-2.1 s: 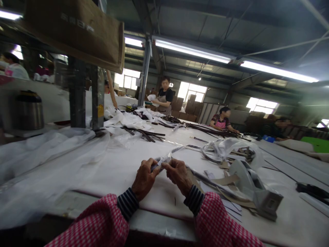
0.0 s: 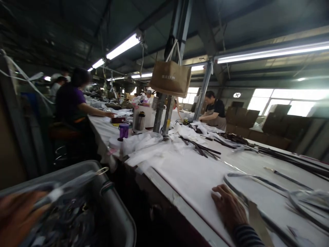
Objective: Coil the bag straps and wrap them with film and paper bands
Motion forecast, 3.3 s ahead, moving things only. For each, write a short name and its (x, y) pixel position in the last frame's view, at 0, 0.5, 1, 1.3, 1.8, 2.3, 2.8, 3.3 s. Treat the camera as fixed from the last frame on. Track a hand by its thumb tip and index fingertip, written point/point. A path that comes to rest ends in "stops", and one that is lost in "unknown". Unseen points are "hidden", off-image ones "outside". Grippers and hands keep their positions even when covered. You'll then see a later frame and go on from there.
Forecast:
long strap in film sleeve: (242, 196) (242, 196) (233, 177) (250, 171) (260, 208) outside (221, 168) (224, 163)
beige paper band: (257, 220) (257, 220) (257, 220) (249, 208) (237, 190) (235, 187) (235, 196) (235, 196)
right hand: (215, 194)/(213, 191) (217, 194)/(214, 195) (231, 182)/(227, 183) (257, 164)/(253, 165) (274, 214)/(272, 210) (314, 180)/(309, 182) (233, 178)/(235, 177) (244, 189)/(254, 199)

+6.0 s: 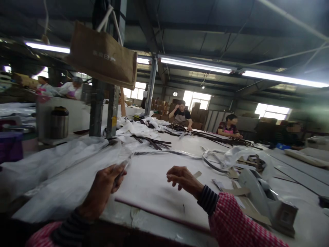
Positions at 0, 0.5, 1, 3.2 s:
long strap in film sleeve: hidden (138, 159) (138, 158) outside
right hand: (167, 176)/(167, 178) (181, 152)/(180, 149) (174, 150)/(175, 150) unknown

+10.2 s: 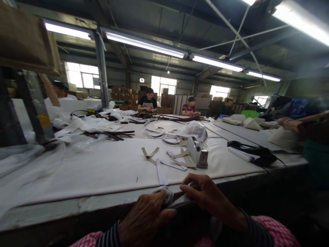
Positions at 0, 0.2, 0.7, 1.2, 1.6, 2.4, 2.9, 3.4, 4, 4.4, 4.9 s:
long strap in film sleeve: (169, 197) (174, 190) (168, 154) (179, 180) (174, 138) (152, 152) (122, 116) (122, 138) (107, 171) (120, 175) (123, 173)
left hand: (171, 207)/(167, 209) (177, 185)/(173, 211) (173, 146)/(178, 149) (180, 185)/(175, 198) (179, 122)/(186, 139) (156, 139)/(152, 156) (105, 98)/(116, 102) (130, 142)/(128, 144) (113, 178)/(107, 178) (119, 182)/(116, 181) (119, 184)/(122, 174)
right hand: (179, 184)/(183, 190) (184, 166)/(182, 163) (175, 201)/(167, 199) (185, 158)/(185, 168) (184, 137)/(182, 123) (175, 155)/(168, 157) (144, 138)/(146, 142) (130, 163)/(123, 177) (126, 169)/(127, 167) (128, 174)/(121, 173) (131, 174)/(127, 175)

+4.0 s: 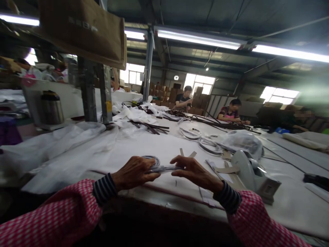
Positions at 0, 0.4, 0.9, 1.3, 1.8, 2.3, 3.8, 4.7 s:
long strap in film sleeve: (153, 165) (161, 171) (164, 171) (158, 169) (157, 162) (161, 157) (165, 151) (164, 154)
left hand: (158, 174)/(152, 172) (160, 179)/(158, 176) (159, 180)/(162, 171) (150, 175)/(160, 171) (151, 163)/(156, 166) (160, 165)/(161, 165) (163, 145)/(167, 146) (163, 162)/(163, 161)
right hand: (173, 170)/(172, 167) (169, 174)/(162, 169) (171, 174)/(167, 174) (166, 173)/(160, 168) (165, 166)/(162, 163) (163, 165)/(162, 164) (178, 152)/(176, 152) (167, 160)/(166, 164)

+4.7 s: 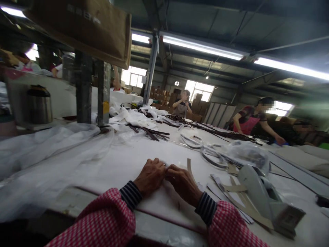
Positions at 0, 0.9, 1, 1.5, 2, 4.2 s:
long strap in film sleeve: (166, 168) (159, 173) (161, 170) (161, 171) (162, 171) (160, 162)
beige paper band: (189, 167) (189, 167) (189, 167) (176, 170) (162, 174) (166, 162)
left hand: (164, 177)/(164, 176) (166, 169)/(162, 166) (166, 178)/(163, 172) (164, 180)/(169, 175) (161, 179)/(162, 178) (162, 164)/(160, 163)
right hand: (169, 175)/(167, 181) (162, 172)/(166, 173) (162, 172)/(166, 174) (165, 172)/(163, 176) (168, 184)/(160, 180) (304, 226)/(320, 240)

